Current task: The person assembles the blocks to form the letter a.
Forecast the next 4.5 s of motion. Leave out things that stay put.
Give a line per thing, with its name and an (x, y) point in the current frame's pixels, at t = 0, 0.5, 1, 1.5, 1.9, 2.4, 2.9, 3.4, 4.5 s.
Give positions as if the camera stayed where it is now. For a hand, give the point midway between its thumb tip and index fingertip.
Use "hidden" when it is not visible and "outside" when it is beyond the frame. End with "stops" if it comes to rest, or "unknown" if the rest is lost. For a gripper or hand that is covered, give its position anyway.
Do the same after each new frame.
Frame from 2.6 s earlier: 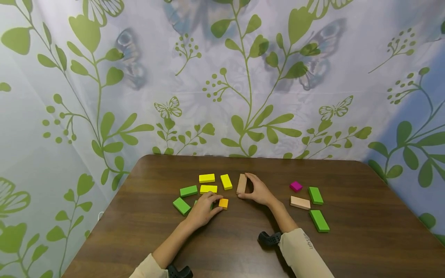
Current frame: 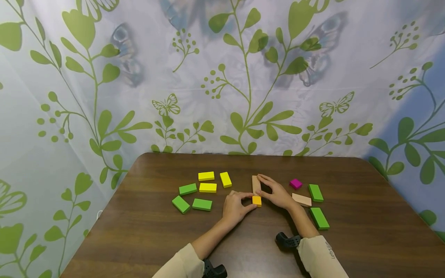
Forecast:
yellow block: (226, 179) (226, 179) (226, 179) (226, 179) (226, 179) (226, 179) (226, 179) (228, 181) (251, 216)
left hand: (259, 201) (259, 200) (259, 200) (259, 201) (259, 201) (244, 185) (229, 177) (230, 182) (254, 217)

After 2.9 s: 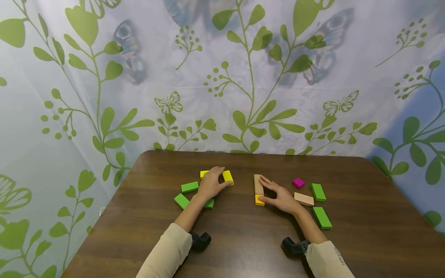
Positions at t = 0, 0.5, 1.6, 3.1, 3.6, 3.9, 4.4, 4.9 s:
yellow block: (228, 178) (230, 180) (253, 215) (260, 213) stops
left hand: (231, 176) (232, 180) (257, 216) (261, 212) stops

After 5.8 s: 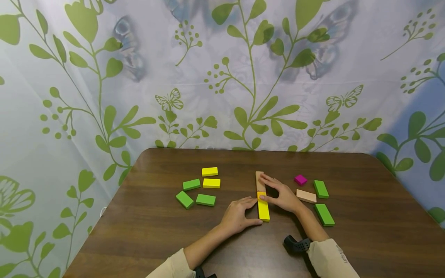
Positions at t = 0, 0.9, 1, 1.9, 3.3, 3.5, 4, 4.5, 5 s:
yellow block: (211, 183) (211, 183) (211, 183) (212, 183) (246, 171) stops
left hand: (264, 211) (256, 204) (250, 197) (215, 184) (249, 171) (250, 170) (250, 171) (250, 170) (234, 164)

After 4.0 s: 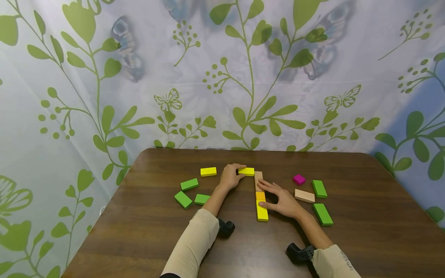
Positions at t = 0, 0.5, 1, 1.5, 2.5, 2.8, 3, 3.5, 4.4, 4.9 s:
yellow block: (209, 171) (209, 171) (209, 171) (209, 171) (223, 172) (228, 172) stops
left hand: (249, 171) (248, 170) (232, 164) (211, 167) (224, 172) (229, 172) stops

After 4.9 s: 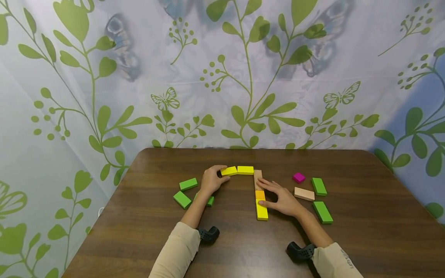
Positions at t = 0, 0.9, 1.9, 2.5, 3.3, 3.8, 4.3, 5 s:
green block: (188, 184) hidden (188, 184) (190, 185) (221, 184) (241, 192) (245, 195) hidden
left hand: (231, 172) (212, 172) (190, 183) (193, 185) (223, 185) (244, 192) (248, 194) unknown

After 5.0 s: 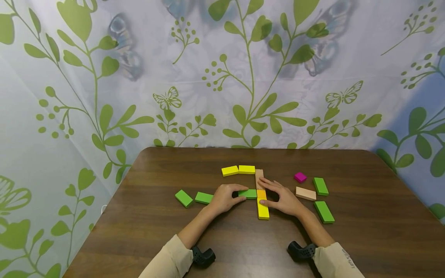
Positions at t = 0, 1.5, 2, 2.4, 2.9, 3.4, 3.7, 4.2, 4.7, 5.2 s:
green block: (204, 198) (204, 198) (204, 198) (204, 198) (204, 198) (205, 199) (207, 201) (220, 200) (229, 195) (230, 195)

